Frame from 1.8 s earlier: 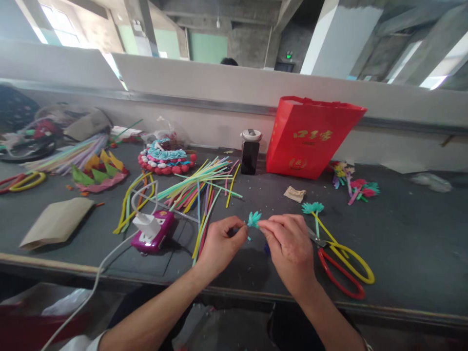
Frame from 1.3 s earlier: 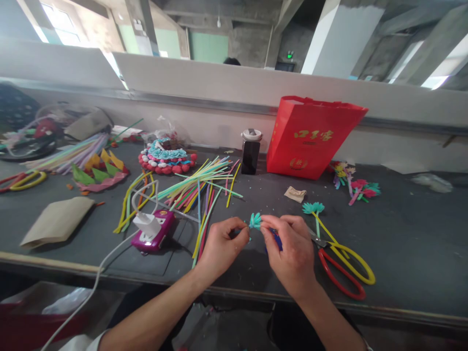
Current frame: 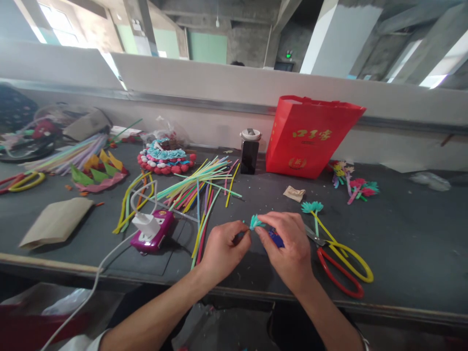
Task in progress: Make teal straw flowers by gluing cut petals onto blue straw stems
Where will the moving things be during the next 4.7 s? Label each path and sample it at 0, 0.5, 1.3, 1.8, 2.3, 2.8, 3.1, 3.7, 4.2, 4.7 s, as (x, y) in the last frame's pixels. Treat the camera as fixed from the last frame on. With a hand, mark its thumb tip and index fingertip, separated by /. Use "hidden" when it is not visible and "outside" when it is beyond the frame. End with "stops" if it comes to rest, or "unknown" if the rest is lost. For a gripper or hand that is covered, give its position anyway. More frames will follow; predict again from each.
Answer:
teal straw flower on blue stem: (254, 222) (256, 224) (253, 221) (254, 224) (250, 214) (240, 203) (239, 199) (242, 200) (235, 198) (238, 204)
left hand: (246, 233)/(249, 243) (248, 234)/(252, 243) (249, 227)/(248, 236) (250, 231)/(249, 239) (244, 221)/(247, 229) (237, 213)/(243, 223) (238, 209)/(244, 218) (242, 211)/(243, 217) (236, 210)/(236, 213) (239, 213)/(234, 220)
right hand: (261, 227)/(258, 221) (267, 224)/(264, 225) (265, 227)/(261, 223) (266, 225)/(263, 228) (275, 226)/(273, 218) (271, 228)/(266, 225) (266, 227)/(261, 223) (266, 223)/(261, 218) (260, 224)/(256, 224) (247, 234)/(245, 236)

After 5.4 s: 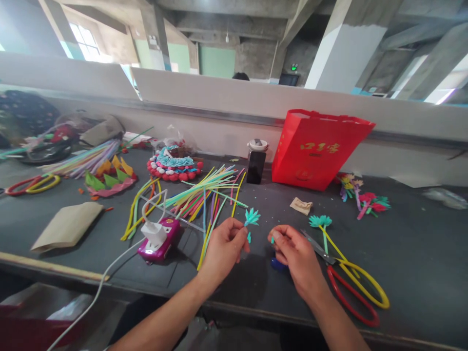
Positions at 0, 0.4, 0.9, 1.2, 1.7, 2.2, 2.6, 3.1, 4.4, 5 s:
teal straw flower on blue stem: (251, 218) (247, 212) (245, 212) (248, 214) (256, 226) (262, 233) (263, 234) stops
small teal straw petal: (273, 240) (266, 248) (265, 244) (264, 241) (262, 235) (268, 231) hidden hidden hidden hidden
left hand: (249, 228)/(245, 235) (246, 223)/(241, 228) (243, 221)/(240, 228) (242, 225)/(240, 230) (246, 233)/(248, 239) (250, 240)/(254, 245) (254, 241)/(257, 243) (254, 242)/(258, 244) (254, 244)/(260, 248) (254, 245)/(260, 250)
right hand: (274, 233)/(270, 236) (266, 241)/(261, 239) (254, 234)/(248, 236) (256, 237)/(253, 239) (272, 241)/(267, 238) (274, 239)/(271, 229) (274, 239)/(270, 231) (273, 240)/(269, 234) stops

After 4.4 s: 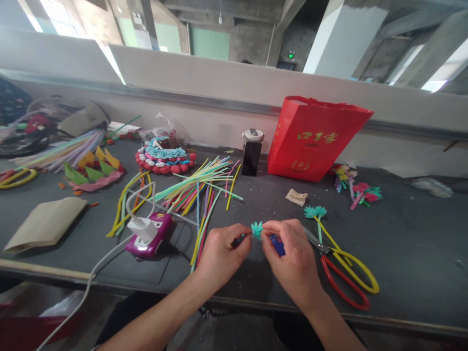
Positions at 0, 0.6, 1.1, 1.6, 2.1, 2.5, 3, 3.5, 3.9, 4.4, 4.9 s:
teal straw flower on blue stem: (257, 230) (256, 230) (258, 226) (253, 218) (248, 214) (243, 212) (243, 212) (242, 213) (251, 224) (255, 231) (254, 233)
small teal straw petal: (242, 233) (242, 233) (242, 233) (242, 233) (242, 233) (242, 233) (239, 240) (254, 231) (262, 234) hidden hidden
left hand: (248, 237)/(254, 241) (248, 238)/(254, 243) (250, 231)/(252, 236) (250, 225)/(249, 234) (247, 221)/(248, 231) (240, 220)/(242, 230) (237, 222)/(239, 232) (235, 222)/(237, 233) (241, 230)/(242, 241) (244, 237)/(248, 246) (244, 240)/(249, 247)
right hand: (268, 233)/(263, 229) (268, 234)/(264, 230) (278, 233)/(276, 227) (276, 234)/(273, 232) (270, 233)/(265, 232) (253, 240)/(250, 240) (246, 237)/(243, 242) (264, 234)/(261, 233) (273, 235)/(267, 232) (267, 237)/(264, 228) (265, 239)/(259, 230)

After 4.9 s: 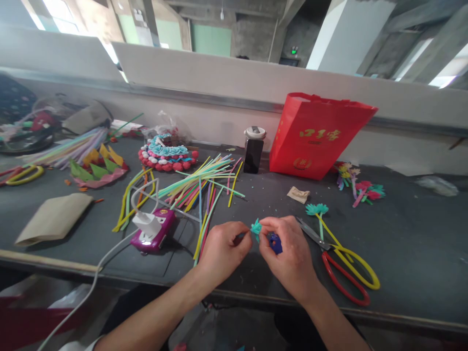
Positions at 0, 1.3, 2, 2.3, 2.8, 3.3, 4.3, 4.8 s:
teal straw flower on blue stem: (256, 228) (256, 228) (258, 225) (258, 220) (253, 211) (253, 212) (262, 226) (262, 225)
left hand: (246, 235)/(251, 243) (248, 237)/(255, 243) (249, 232)/(252, 241) (251, 224)/(252, 236) (248, 218)/(252, 228) (249, 220)/(245, 228) (256, 232)/(253, 241) (257, 232)/(254, 241)
right hand: (267, 234)/(261, 225) (267, 232)/(267, 225) (269, 232)/(270, 225) (279, 229)/(278, 226) (279, 230)/(276, 227) (275, 227)/(274, 222) stops

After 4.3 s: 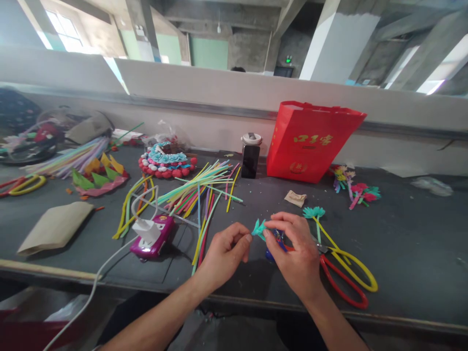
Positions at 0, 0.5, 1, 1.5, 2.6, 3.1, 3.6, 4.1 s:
teal straw flower on blue stem: (258, 230) (259, 229) (258, 230) (257, 231) (255, 222) (251, 219) (258, 220) (258, 219)
left hand: (253, 236)/(250, 245) (254, 236)/(251, 245) (256, 235)/(250, 243) (255, 237)/(252, 245) (248, 228)/(247, 236) (246, 227)/(250, 238) (254, 228)/(253, 242) (255, 226)/(257, 238)
right hand: (269, 231)/(267, 227) (269, 230)/(269, 227) (268, 232)/(266, 234) (267, 233)/(266, 237) (277, 226)/(274, 222) (260, 234)/(259, 228) (256, 234)/(254, 236) (270, 226)/(267, 233)

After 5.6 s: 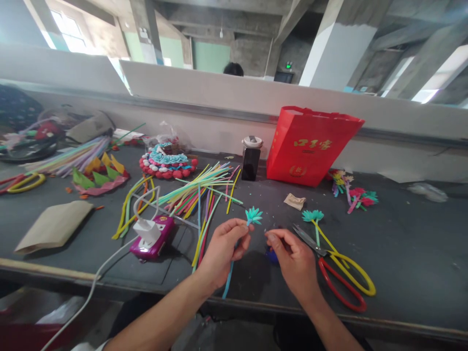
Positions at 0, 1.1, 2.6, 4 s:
teal straw flower on blue stem: (253, 216) (245, 207) (246, 214) (252, 217)
blue hot glue gun: (273, 255) (296, 254) (289, 248) (289, 248)
left hand: (251, 226)/(252, 232) (243, 218)/(239, 223) (246, 226)/(247, 230) (252, 228)/(247, 237)
right hand: (272, 236)/(268, 239) (305, 251)/(294, 239) (284, 268)/(279, 252) (287, 267)/(278, 259)

